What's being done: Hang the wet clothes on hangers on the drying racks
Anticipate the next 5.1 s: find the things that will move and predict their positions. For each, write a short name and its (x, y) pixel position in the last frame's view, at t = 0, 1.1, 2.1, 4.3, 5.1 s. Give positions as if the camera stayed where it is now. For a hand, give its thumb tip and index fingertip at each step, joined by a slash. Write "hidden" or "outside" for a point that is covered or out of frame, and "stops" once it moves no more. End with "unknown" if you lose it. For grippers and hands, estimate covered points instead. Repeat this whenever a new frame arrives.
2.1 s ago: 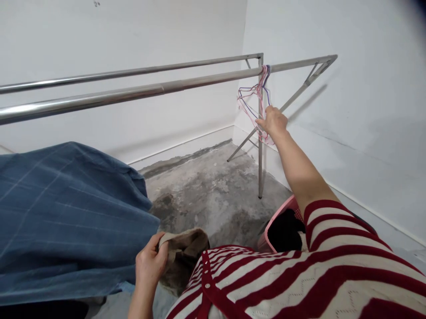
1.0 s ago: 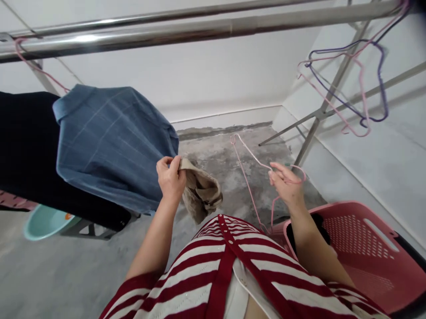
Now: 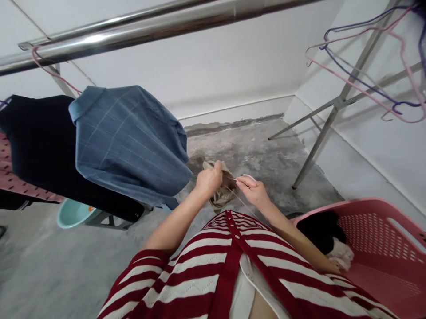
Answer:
beige collared shirt: (222, 190) (230, 181) (235, 197) (216, 189) (217, 191)
pink hanger with green tip: (236, 186) (268, 191) (265, 190) (214, 165) (204, 171)
left hand: (217, 172)/(217, 163) (208, 167)/(208, 157) (226, 180)/(221, 177) (191, 175)/(193, 169) (191, 181)/(192, 172)
right hand: (239, 183)/(235, 183) (267, 181)/(264, 180) (265, 184)/(264, 181) (260, 165)/(256, 163) (257, 168)/(256, 165)

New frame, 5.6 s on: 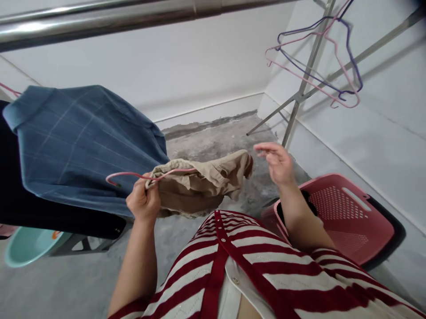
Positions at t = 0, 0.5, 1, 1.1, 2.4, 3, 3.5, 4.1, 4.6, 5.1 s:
beige collared shirt: (196, 186) (207, 185) (206, 186) (203, 188) (206, 178) (211, 178) (218, 178) (224, 172) (216, 171) (217, 171)
pink hanger with green tip: (162, 176) (170, 174) (172, 171) (177, 173) (229, 147) (224, 146) (232, 142) (244, 132) (237, 135) (234, 136)
left hand: (154, 181)/(155, 176) (163, 177)/(163, 169) (162, 177)/(163, 170) (167, 178)/(168, 170) (147, 179)/(151, 178) (148, 187)/(147, 186) (154, 179)/(167, 182) (165, 182)/(170, 185) (140, 171)/(142, 171) (146, 182)/(147, 177)
right hand: (256, 162)/(252, 154) (251, 171)/(250, 153) (252, 163)/(247, 156) (247, 169)/(240, 156) (259, 158)/(252, 156) (259, 158)/(253, 155) (262, 153)/(256, 150) (272, 151)/(265, 146) (267, 152)/(262, 147) (264, 152)/(259, 148)

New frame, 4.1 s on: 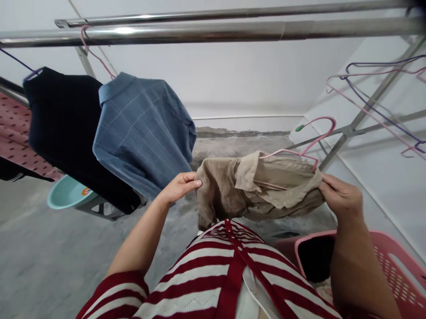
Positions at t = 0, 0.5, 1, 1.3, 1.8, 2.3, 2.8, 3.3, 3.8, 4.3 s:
beige collared shirt: (256, 189) (248, 185) (249, 185) (253, 186) (246, 195) (235, 185) (230, 193) (231, 183) (192, 137) (180, 147)
pink hanger with green tip: (296, 156) (286, 156) (283, 157) (287, 156) (256, 161) (228, 152) (237, 164) (236, 126) (183, 54) (188, 71)
left hand: (200, 180)/(201, 183) (180, 163)/(181, 163) (182, 174)/(183, 169) (194, 171)/(196, 169) (218, 173)/(221, 167) (200, 166)/(202, 164) (205, 172)/(207, 171) (178, 185)/(180, 181) (163, 208)/(168, 207) (167, 212)/(172, 213)
right hand: (317, 183)/(310, 175) (311, 182)/(305, 175) (306, 182)/(300, 176) (306, 183)/(301, 176) (289, 180)/(280, 176) (300, 176)/(296, 171) (276, 186)/(268, 184) (251, 167)/(250, 165) (185, 107)/(192, 113) (197, 129)/(202, 124)

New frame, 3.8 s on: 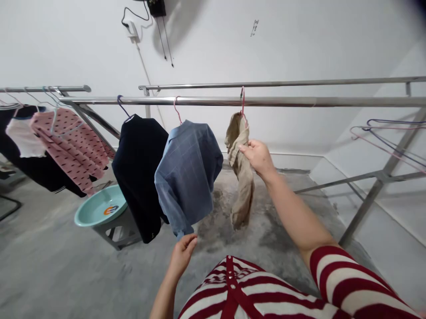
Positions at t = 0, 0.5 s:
beige collared shirt: (241, 170) (225, 178)
pink hanger with green tip: (242, 113) (242, 122)
left hand: (199, 239)/(199, 238) (202, 244)/(203, 246)
right hand: (239, 147)/(242, 151) (245, 164)/(245, 159)

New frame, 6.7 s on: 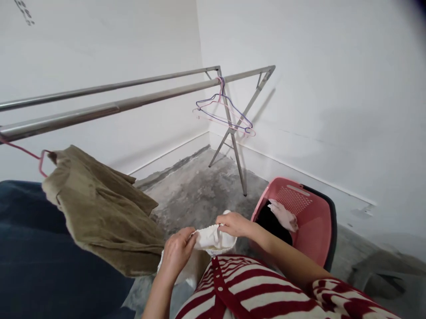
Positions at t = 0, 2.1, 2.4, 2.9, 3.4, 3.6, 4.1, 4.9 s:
white lace top: (210, 241) (199, 245) (198, 234) (196, 210) (202, 214) (207, 223) (199, 233) (163, 253)
light pink hanger: (224, 115) (225, 115) (233, 178) (238, 216) (236, 214) (238, 218) (241, 228) (216, 232)
left hand: (194, 234)/(197, 233) (186, 239)/(185, 234) (182, 215)/(183, 209) (182, 191)/(183, 185) (196, 207)/(197, 200) (200, 207)/(200, 200) (197, 220)/(196, 217) (212, 234)/(201, 231)
right hand: (218, 227)/(217, 228) (229, 135)/(229, 138) (242, 179)/(242, 175) (245, 213)/(243, 211) (229, 209)/(227, 206) (229, 212)/(227, 209) (237, 202)/(232, 197) (223, 237)/(225, 245)

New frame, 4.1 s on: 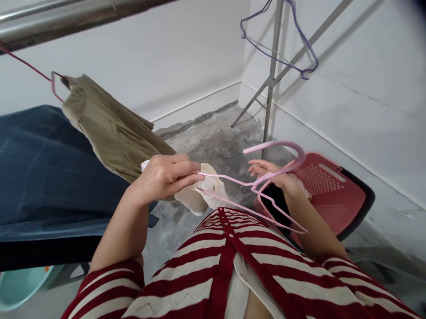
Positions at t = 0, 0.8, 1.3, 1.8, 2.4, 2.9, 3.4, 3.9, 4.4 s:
white lace top: (203, 191) (170, 196) (202, 198) (186, 200) (193, 198) (209, 184) (215, 182) (222, 186) (221, 177)
light pink hanger: (250, 197) (222, 192) (205, 197) (173, 188) (178, 185) (189, 183) (185, 176) (207, 168) (241, 144)
left hand: (203, 178)/(203, 174) (217, 194)/(207, 187) (187, 195)/(188, 190) (156, 190)/(157, 187) (163, 190)/(163, 184) (178, 186)/(179, 182) (171, 180)/(172, 177) (182, 186)/(178, 171) (154, 178)/(157, 177)
right hand: (252, 168)/(248, 162) (228, 198)/(229, 204) (223, 181)/(222, 179) (230, 167)/(230, 165) (240, 161)/(240, 159) (241, 171)/(242, 164) (270, 160)/(269, 144) (257, 160)/(255, 160) (285, 150)/(283, 147)

